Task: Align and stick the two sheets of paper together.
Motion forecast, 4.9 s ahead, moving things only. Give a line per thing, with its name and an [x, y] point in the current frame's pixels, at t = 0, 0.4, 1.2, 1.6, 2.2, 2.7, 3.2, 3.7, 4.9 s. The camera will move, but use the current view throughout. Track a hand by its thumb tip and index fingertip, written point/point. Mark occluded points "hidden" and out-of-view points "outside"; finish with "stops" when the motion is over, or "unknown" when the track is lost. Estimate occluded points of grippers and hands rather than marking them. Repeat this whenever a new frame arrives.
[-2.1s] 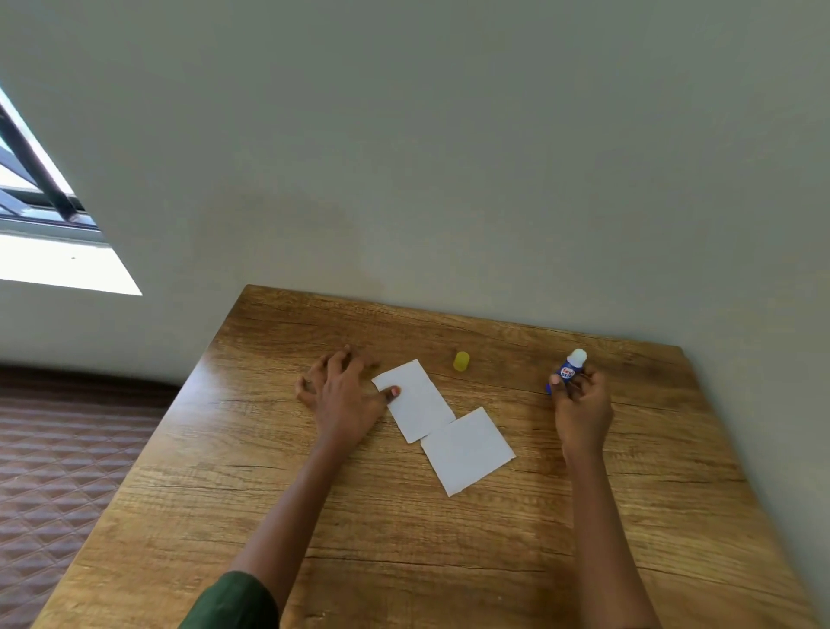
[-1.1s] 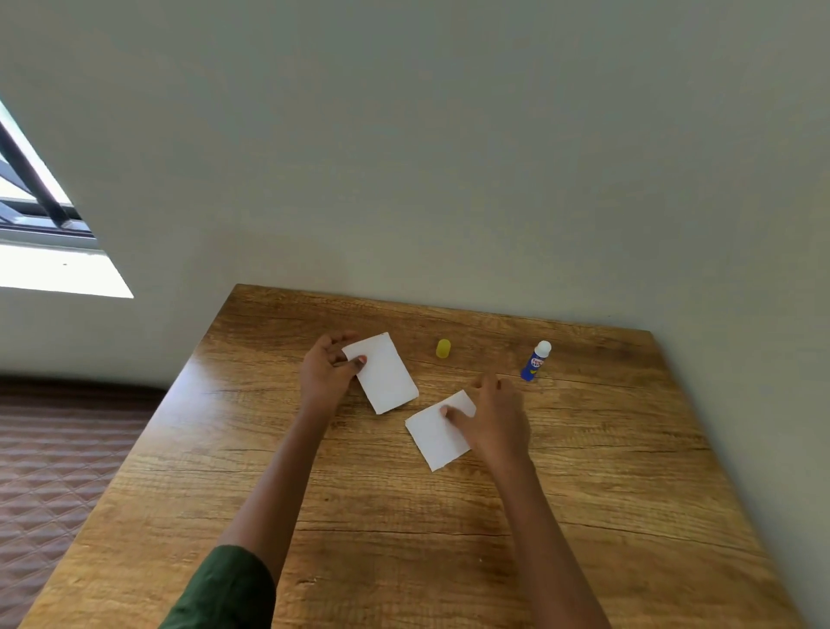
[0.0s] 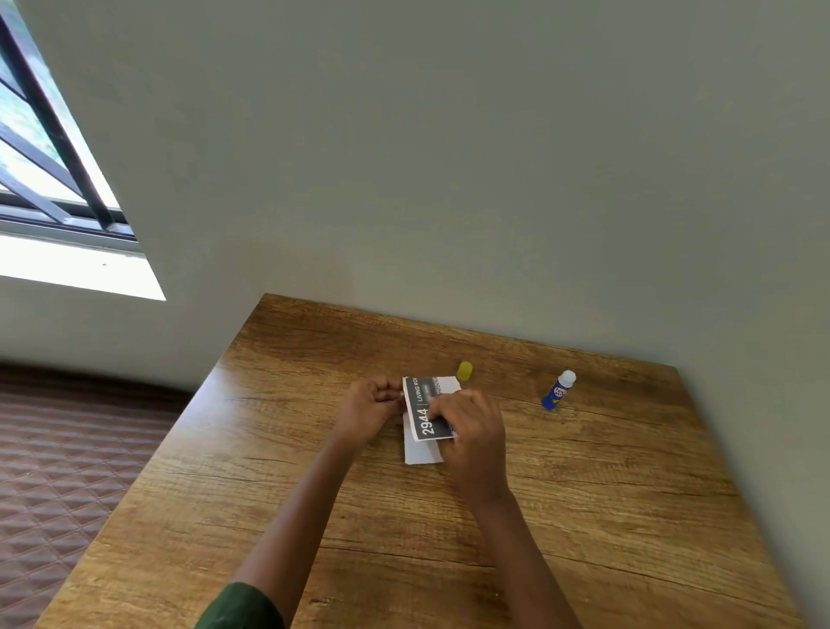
plain white paper sheet: [420, 444] [422, 440] [442, 359] [425, 368] [421, 421] stops
paper sheet printed with 2944: [434, 407] [443, 405] [441, 403] [450, 409] [457, 398] stops
left hand: [406, 403]/[411, 392] [412, 375]/[429, 385] [426, 377]/[431, 369] [410, 361]/[422, 357] [426, 377]/[415, 326] stops
right hand: [430, 412]/[433, 413] [433, 408]/[437, 405] [473, 369]/[479, 349] [479, 373]/[479, 369] [473, 358]/[473, 353] [469, 356]/[487, 337] [469, 357]/[490, 337] [468, 355]/[492, 333] [471, 353]/[495, 327]

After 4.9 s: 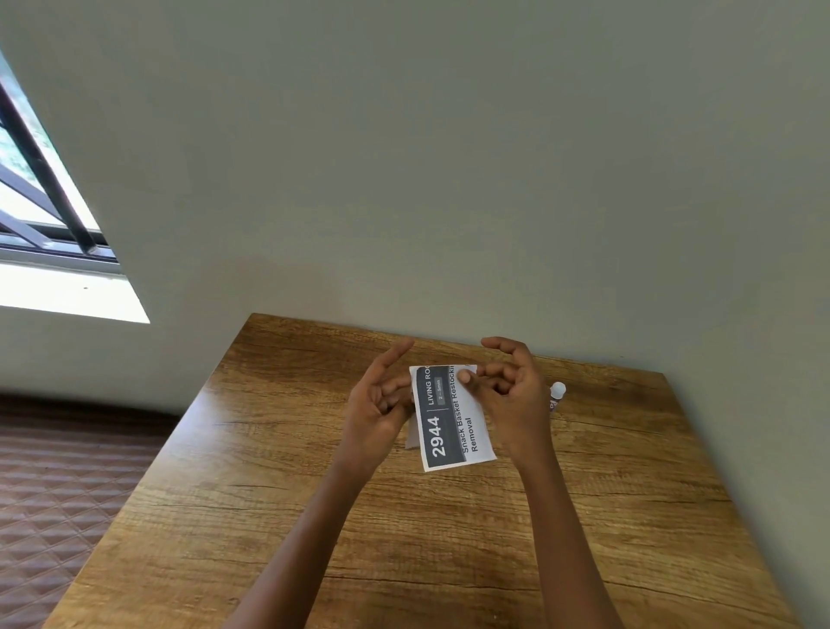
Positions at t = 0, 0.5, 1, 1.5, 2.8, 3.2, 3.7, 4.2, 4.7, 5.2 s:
paper sheet printed with 2944: [451, 416] [452, 413] [445, 417] [434, 416] [436, 447] [424, 425] [442, 426] [431, 440] [429, 447] [418, 430]
left hand: [420, 397]/[409, 342] [420, 370]/[423, 360] [414, 371]/[417, 372] [408, 367]/[412, 372] [426, 388]/[425, 393] [404, 371]/[405, 375] [402, 390]/[412, 392] [447, 406]/[448, 397] [447, 403]/[449, 403] [412, 372]/[413, 379]
right hand: [461, 370]/[484, 343] [465, 367]/[489, 342] [459, 371]/[481, 344] [457, 374]/[474, 354] [431, 406]/[444, 352] [461, 416]/[474, 365] [472, 386]/[483, 364] [446, 407]/[451, 394] [441, 412]/[441, 414] [465, 405]/[461, 406]

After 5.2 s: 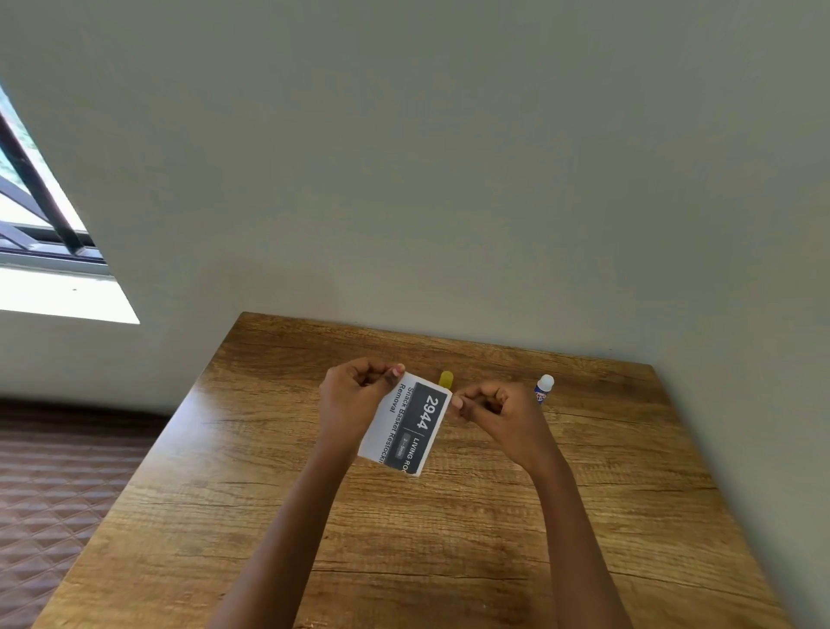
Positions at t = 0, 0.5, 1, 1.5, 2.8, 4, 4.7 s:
paper sheet printed with 2944: [406, 424] [420, 408] [433, 421] [422, 412] [411, 408] [432, 410] [427, 445]
left hand: [400, 367]/[401, 374] [400, 363]/[404, 374] [408, 381]/[417, 379] [383, 377]/[392, 379] [421, 367]/[421, 375] [395, 407]/[395, 406] [395, 443]/[384, 423]
right hand: [453, 399]/[449, 400] [446, 376]/[446, 379] [424, 384]/[426, 384] [453, 394]/[454, 399] [439, 393]/[439, 390] [462, 409]/[458, 408] [457, 440]/[464, 437]

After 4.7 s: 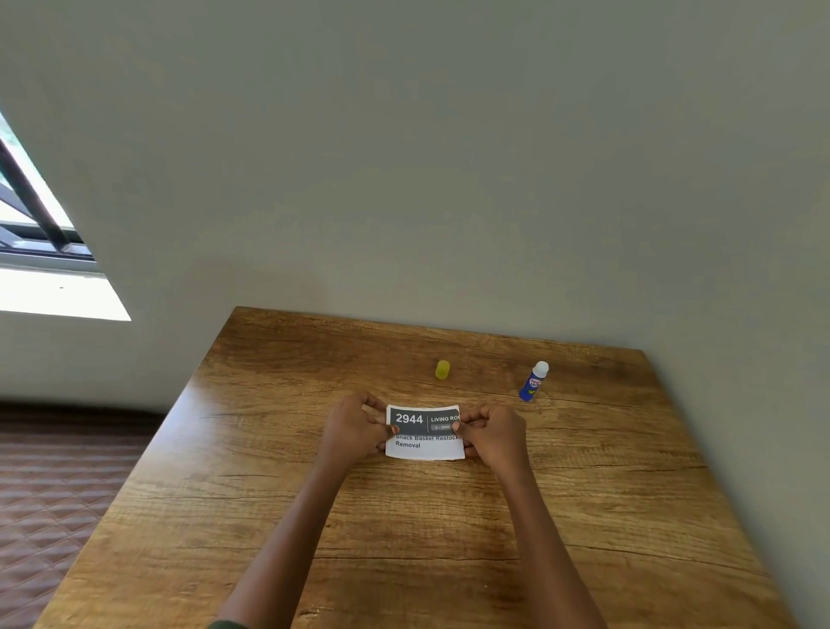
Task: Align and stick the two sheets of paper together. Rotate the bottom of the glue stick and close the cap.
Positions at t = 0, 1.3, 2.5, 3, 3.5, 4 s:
blue and white glue stick: [533, 381] [533, 381] [429, 382] stops
left hand: [393, 432]/[382, 413] [378, 408]/[380, 404] [443, 389]/[441, 381] [434, 384]/[430, 377] stops
right hand: [455, 427]/[461, 425] [520, 410]/[526, 409] [426, 401]/[434, 389] [410, 413]/[427, 399] [422, 411]/[436, 367] [410, 413]/[447, 376]

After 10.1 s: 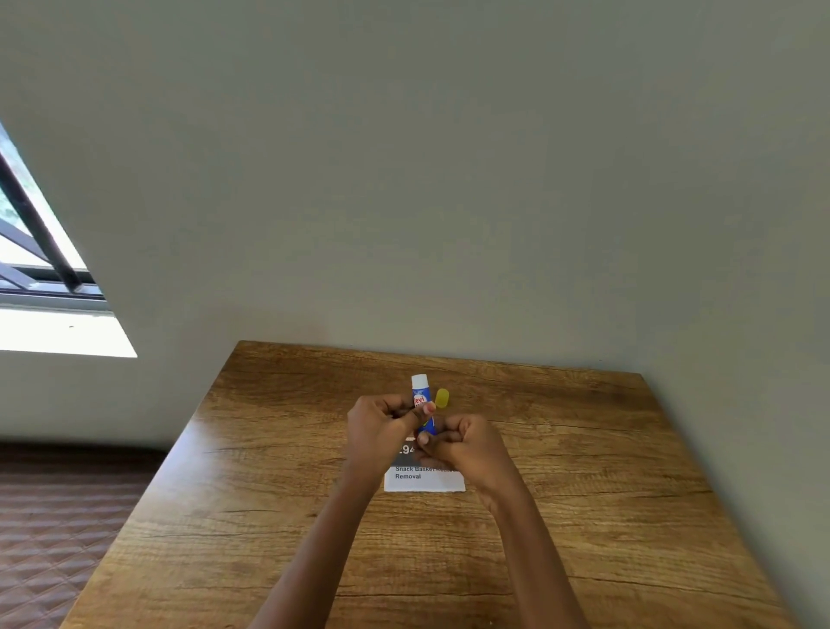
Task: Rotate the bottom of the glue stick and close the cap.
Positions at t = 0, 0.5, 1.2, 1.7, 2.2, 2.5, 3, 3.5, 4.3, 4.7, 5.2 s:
right hand: [415, 440]/[414, 433] [419, 428]/[404, 436] [420, 429]/[414, 429] [416, 428]/[399, 430] [408, 435]/[413, 427] [418, 431]/[407, 429] [419, 431]/[405, 429] [416, 434]/[414, 427] [419, 434]/[405, 435] [405, 442]/[421, 438] [443, 404]/[452, 382]

